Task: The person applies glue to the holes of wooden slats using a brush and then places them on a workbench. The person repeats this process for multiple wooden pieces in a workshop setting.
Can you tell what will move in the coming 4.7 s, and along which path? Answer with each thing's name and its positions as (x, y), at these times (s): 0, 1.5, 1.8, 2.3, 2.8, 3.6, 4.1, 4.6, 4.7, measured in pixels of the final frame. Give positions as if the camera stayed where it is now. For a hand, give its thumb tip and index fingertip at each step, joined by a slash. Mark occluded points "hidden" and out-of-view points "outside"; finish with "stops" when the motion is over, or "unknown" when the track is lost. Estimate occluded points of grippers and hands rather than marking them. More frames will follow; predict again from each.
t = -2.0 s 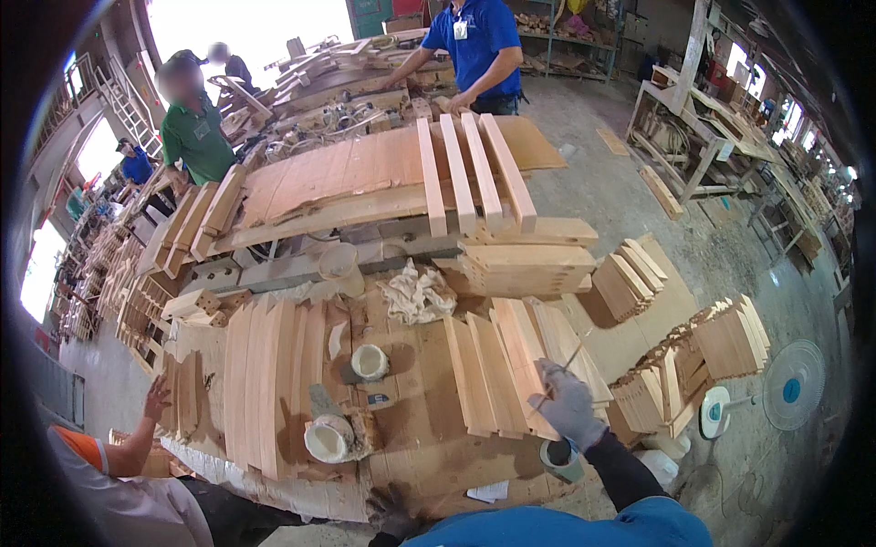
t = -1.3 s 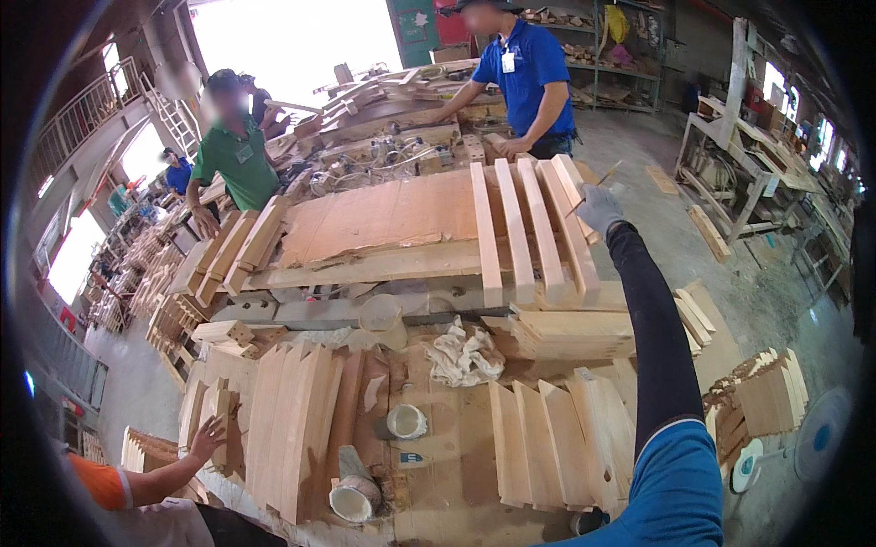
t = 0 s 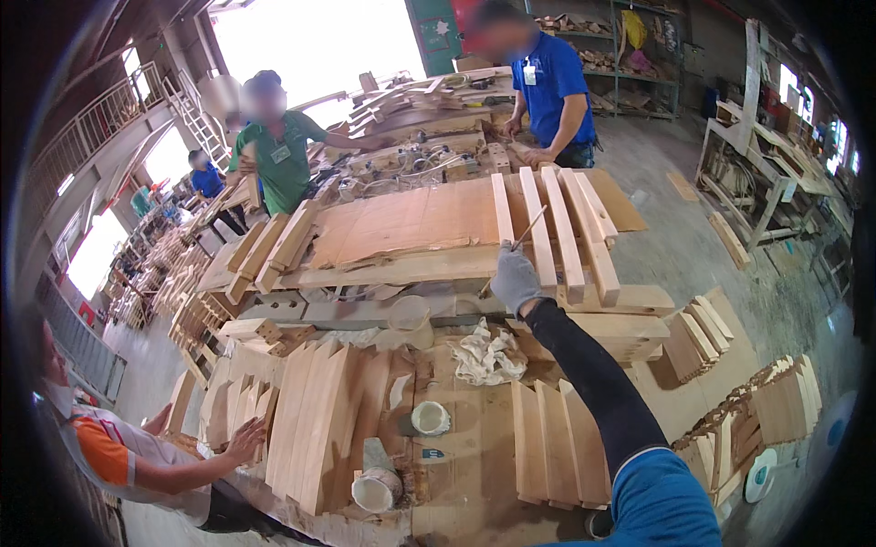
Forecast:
thin glue brush: (515, 248) (540, 248) (558, 241) (572, 251) (636, 452) (591, 193) (573, 221) (583, 214) (583, 217)
short wooden slat: hidden hidden hidden (609, 428) (623, 426) (569, 191) (561, 200) stops
right hand: (501, 269)/(509, 242) (525, 269)/(531, 246) (546, 262)/(556, 237) (556, 270)/(564, 250) (609, 471)/(634, 439) (575, 199)/(580, 196) (566, 234)/(569, 228) stops

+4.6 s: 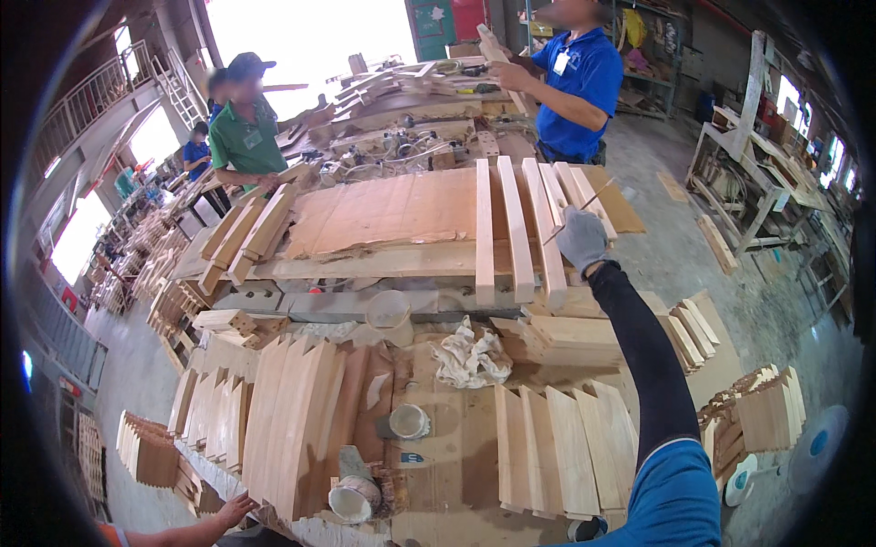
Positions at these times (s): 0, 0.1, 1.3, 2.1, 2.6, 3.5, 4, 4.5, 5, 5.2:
thin glue brush: (579, 212) (579, 215) outside outside hidden hidden hidden (410, 516) (397, 499) (402, 493)
short wooden slat: (512, 447) (512, 447) (512, 447) (500, 438) outside (449, 528) outside outside stops
short wooden slat: hidden hidden hidden (516, 441) outside (472, 524) outside outside stops
left hand: outside/(409, 531) outside/(410, 532) outside/(458, 537) (512, 482)/(489, 480) outside outside/(420, 521) outside outside stops
right hand: (563, 226)/(569, 222) (560, 232)/(567, 224) outside/(554, 542) outside (511, 545)/(513, 521) outside/(428, 518) outside/(440, 525) (409, 516)/(406, 513) (387, 498)/(391, 497) (407, 492)/(406, 491)

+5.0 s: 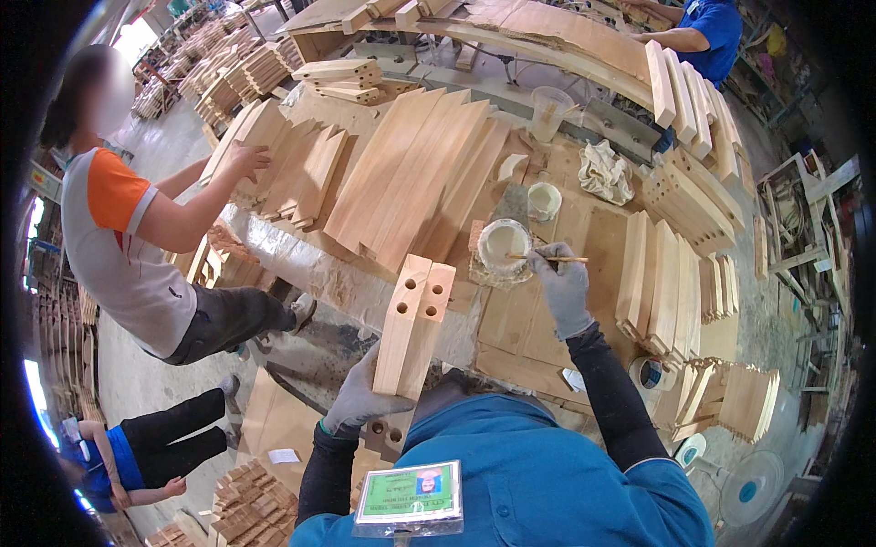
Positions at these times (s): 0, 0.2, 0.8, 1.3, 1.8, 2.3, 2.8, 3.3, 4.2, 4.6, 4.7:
thin glue brush: (546, 258) (554, 252) (552, 260) (550, 265) (566, 261) (599, 293) (607, 338) (645, 283) (675, 275) (677, 312) (671, 328)
short wooden slat: (401, 325) (401, 317) (428, 315) (417, 318) (442, 303) (509, 332) (535, 355) (568, 370) (601, 371) stops
short wooden slat: (427, 331) (427, 327) (448, 323) (440, 325) (460, 314) (506, 329) (523, 337) (533, 345) (542, 345) (545, 338) (546, 337)
left hand: (415, 406)/(399, 340) (415, 402)/(400, 335) (430, 396)/(415, 327) (424, 396)/(409, 329) (439, 385)/(428, 318) (476, 404)/(471, 327) (491, 411)/(484, 332) (500, 415)/(493, 331) (508, 419)/(501, 334) stops
right hand: (537, 255)/(540, 255) (560, 251)/(559, 251) (550, 255)/(549, 255) (551, 261)/(552, 259) (575, 256)/(569, 254) (599, 291)/(607, 296) (598, 339)/(618, 335) (615, 295)/(626, 291) (640, 294)/(653, 286) (674, 309)/(683, 312) (653, 308)/(664, 314)

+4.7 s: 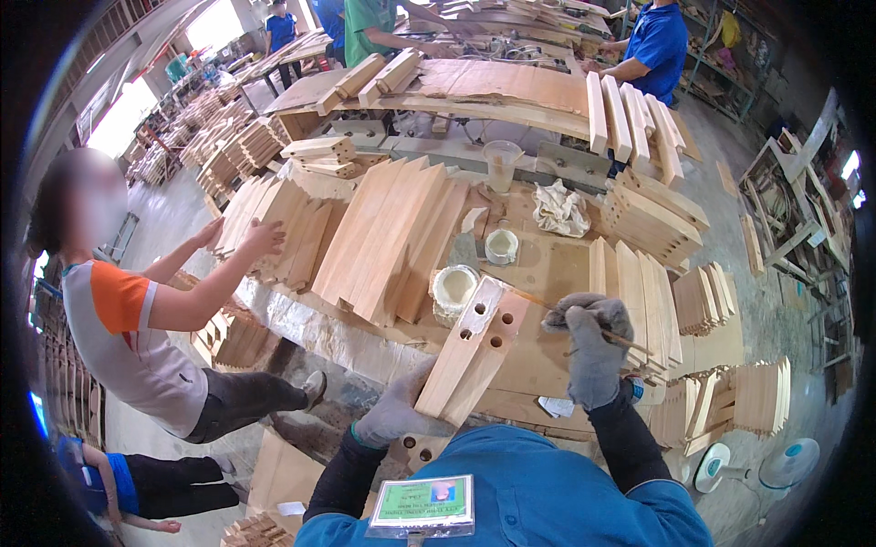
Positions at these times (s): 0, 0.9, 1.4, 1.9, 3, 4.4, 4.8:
thin glue brush: (591, 328) (495, 292) (510, 294) (521, 315) (531, 297) (593, 281) (623, 288)
short wooden slat: (458, 346) (357, 353) (364, 345) (406, 341) (435, 363) (453, 361) (455, 353)
short wooden slat: (486, 357) (378, 356) (385, 349) (429, 349) (461, 374) (482, 370) (484, 363)
left hand: (454, 431)/(452, 359) (377, 420)/(359, 369) (380, 414)/(365, 360) (410, 420)/(399, 353) (434, 441)/(420, 366) (452, 441)/(443, 364) (453, 433)/(446, 358)
right hand: (569, 313)/(581, 317) (484, 295)/(486, 293) (517, 289)/(512, 287) (533, 306)/(534, 312) (500, 319)/(513, 311) (562, 295)/(571, 285) (590, 313)/(609, 293)

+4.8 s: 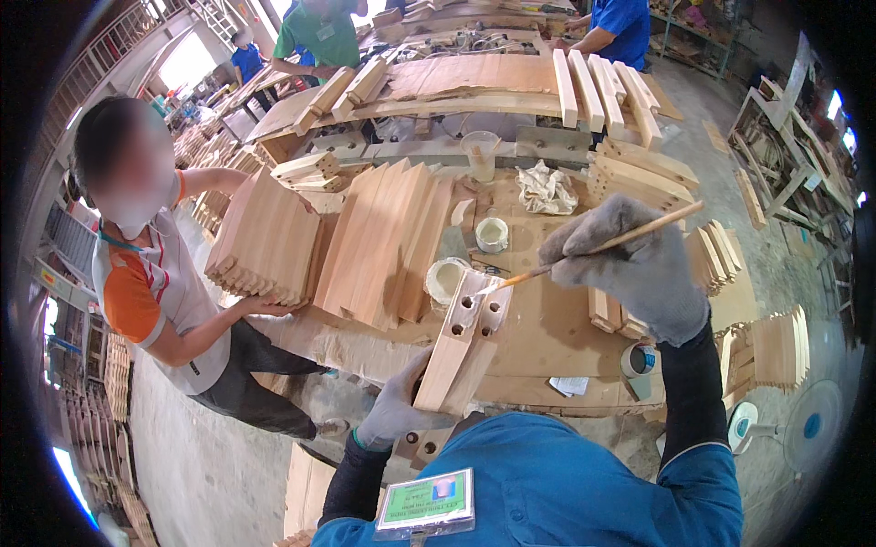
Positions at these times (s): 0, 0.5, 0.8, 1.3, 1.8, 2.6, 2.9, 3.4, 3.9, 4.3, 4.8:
thin glue brush: (591, 249) (573, 282) (605, 270) (558, 261) (613, 98) (518, 123) (548, 67) (566, 81) (564, 109) (570, 142) (623, 256)
short wooden slat: (450, 341) (457, 314) (467, 299) (488, 215) (445, 181) (497, 125) (540, 73) stops
short wooden slat: (479, 347) (487, 322) (496, 301) (520, 216) (590, 89) (573, 73) stops
left hand: (457, 420)/(443, 348) (465, 402)/(454, 334) (478, 376)/(458, 305) (519, 241)/(503, 215) (459, 198)/(461, 191) (476, 106)/(492, 109) (449, 130)/(456, 119) (367, 215)/(370, 203) (362, 251)/(367, 239) (353, 320)/(354, 295) (389, 342)/(389, 321)
right hand: (562, 278)/(577, 255) (582, 291)/(604, 289) (595, 280)/(610, 283) (524, 288)/(545, 239) (594, 94)/(601, 90) (503, 140)/(504, 103) (537, 75)/(538, 67) (547, 87)/(555, 78) (552, 118)/(559, 113) (536, 149)/(550, 117) (604, 270)/(619, 245)

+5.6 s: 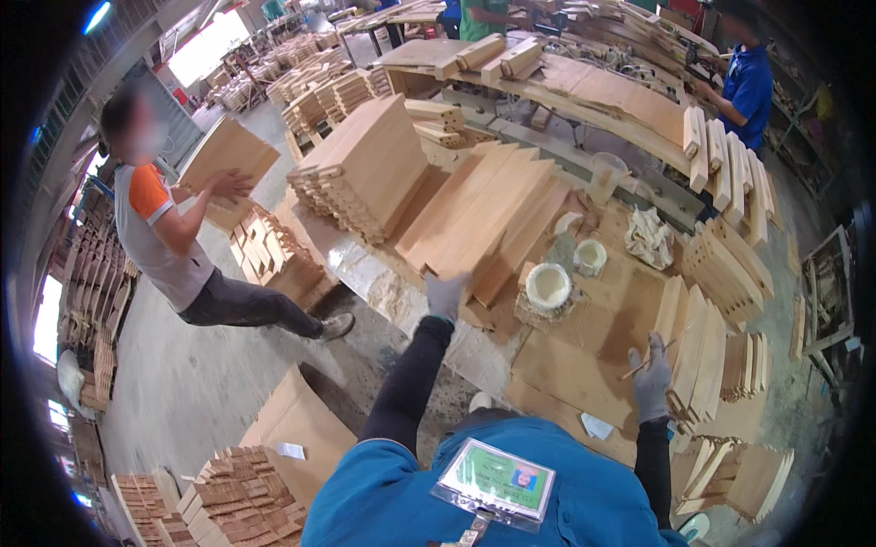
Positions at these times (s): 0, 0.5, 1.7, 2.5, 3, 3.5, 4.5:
thin glue brush: (649, 360) (591, 326) (583, 336) (637, 391) (650, 312) (588, 302) (603, 313)
pair of long wooden slats: (495, 222) (499, 222) (483, 274) (608, 345) (504, 308) (442, 343) (484, 341)
left hand: (464, 275)/(443, 267) (473, 292)/(445, 277) (443, 360)/(449, 332) (571, 396)/(589, 337) (478, 388)/(481, 328) (422, 408)/(423, 365) (439, 398)/(453, 343)
right hand: (635, 352)/(653, 333) (558, 337)/(576, 310) (549, 338)/(571, 317) (639, 374)/(649, 336) (649, 318)/(654, 292) (579, 300)/(583, 300) (617, 310)/(614, 311)

